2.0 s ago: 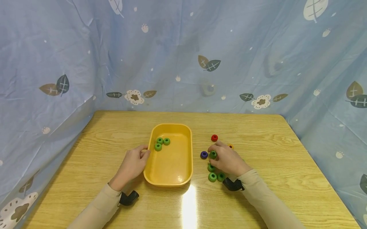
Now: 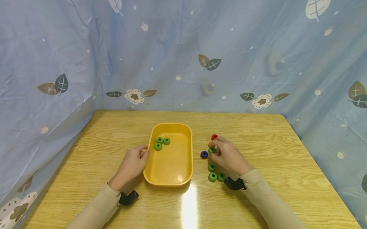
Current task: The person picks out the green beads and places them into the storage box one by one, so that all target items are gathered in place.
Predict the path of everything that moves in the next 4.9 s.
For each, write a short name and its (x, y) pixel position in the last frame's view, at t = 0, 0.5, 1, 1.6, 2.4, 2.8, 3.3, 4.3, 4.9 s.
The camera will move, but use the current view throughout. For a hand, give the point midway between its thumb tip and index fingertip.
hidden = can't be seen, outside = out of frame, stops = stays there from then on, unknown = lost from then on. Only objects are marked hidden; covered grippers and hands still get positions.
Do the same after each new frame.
green bead: (212, 150) (209, 149) (203, 147) (193, 144) (180, 141) (174, 140) (169, 140) (164, 142) (165, 144)
right hand: (212, 152) (209, 151) (202, 149) (192, 147) (178, 144) (172, 143) (165, 143) (162, 145) (162, 147)

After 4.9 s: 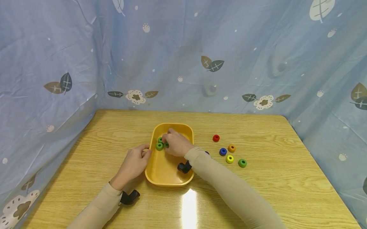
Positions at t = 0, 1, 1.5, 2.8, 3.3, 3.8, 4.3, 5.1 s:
right hand: (165, 147) (164, 148) (167, 145) (195, 151) (209, 152) (221, 153) (229, 155) (240, 157)

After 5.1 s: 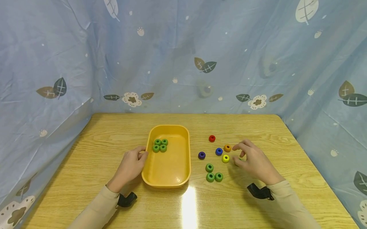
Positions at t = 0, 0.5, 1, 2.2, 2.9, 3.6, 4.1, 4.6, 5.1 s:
green bead: (238, 161) (238, 161) (238, 161) (237, 160) (237, 156) (233, 154) (225, 150) (216, 147) (203, 143)
right hand: (235, 155) (237, 157) (236, 161) (236, 162) (236, 157) (232, 156) (225, 152) (216, 149) (203, 146)

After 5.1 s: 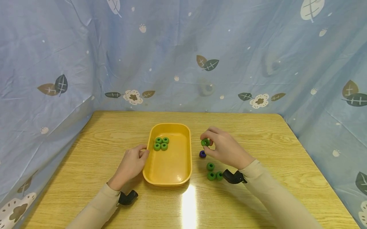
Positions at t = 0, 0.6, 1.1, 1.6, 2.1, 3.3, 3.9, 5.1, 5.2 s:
green bead: (205, 142) (192, 141) (180, 144) (171, 145) (165, 146) (156, 152) stops
right hand: (204, 145) (190, 144) (178, 147) (169, 148) (163, 149) (154, 155) (153, 155) (163, 150) (164, 149)

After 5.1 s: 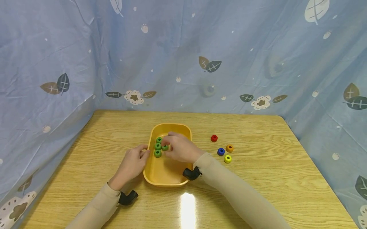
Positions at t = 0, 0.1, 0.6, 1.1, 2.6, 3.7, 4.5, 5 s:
right hand: (164, 151) (166, 150) (175, 152) (186, 152) (209, 161) (209, 166) stops

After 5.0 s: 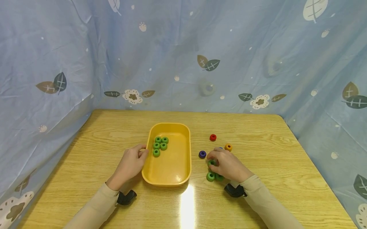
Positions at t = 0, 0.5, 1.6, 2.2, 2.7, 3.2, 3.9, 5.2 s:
green bead: (212, 163) (212, 162) (208, 155) (193, 149) (183, 148) (172, 148) (166, 150) (163, 151)
right hand: (209, 165) (209, 165) (207, 157) (191, 151) (181, 151) (169, 151) (163, 153) (161, 155)

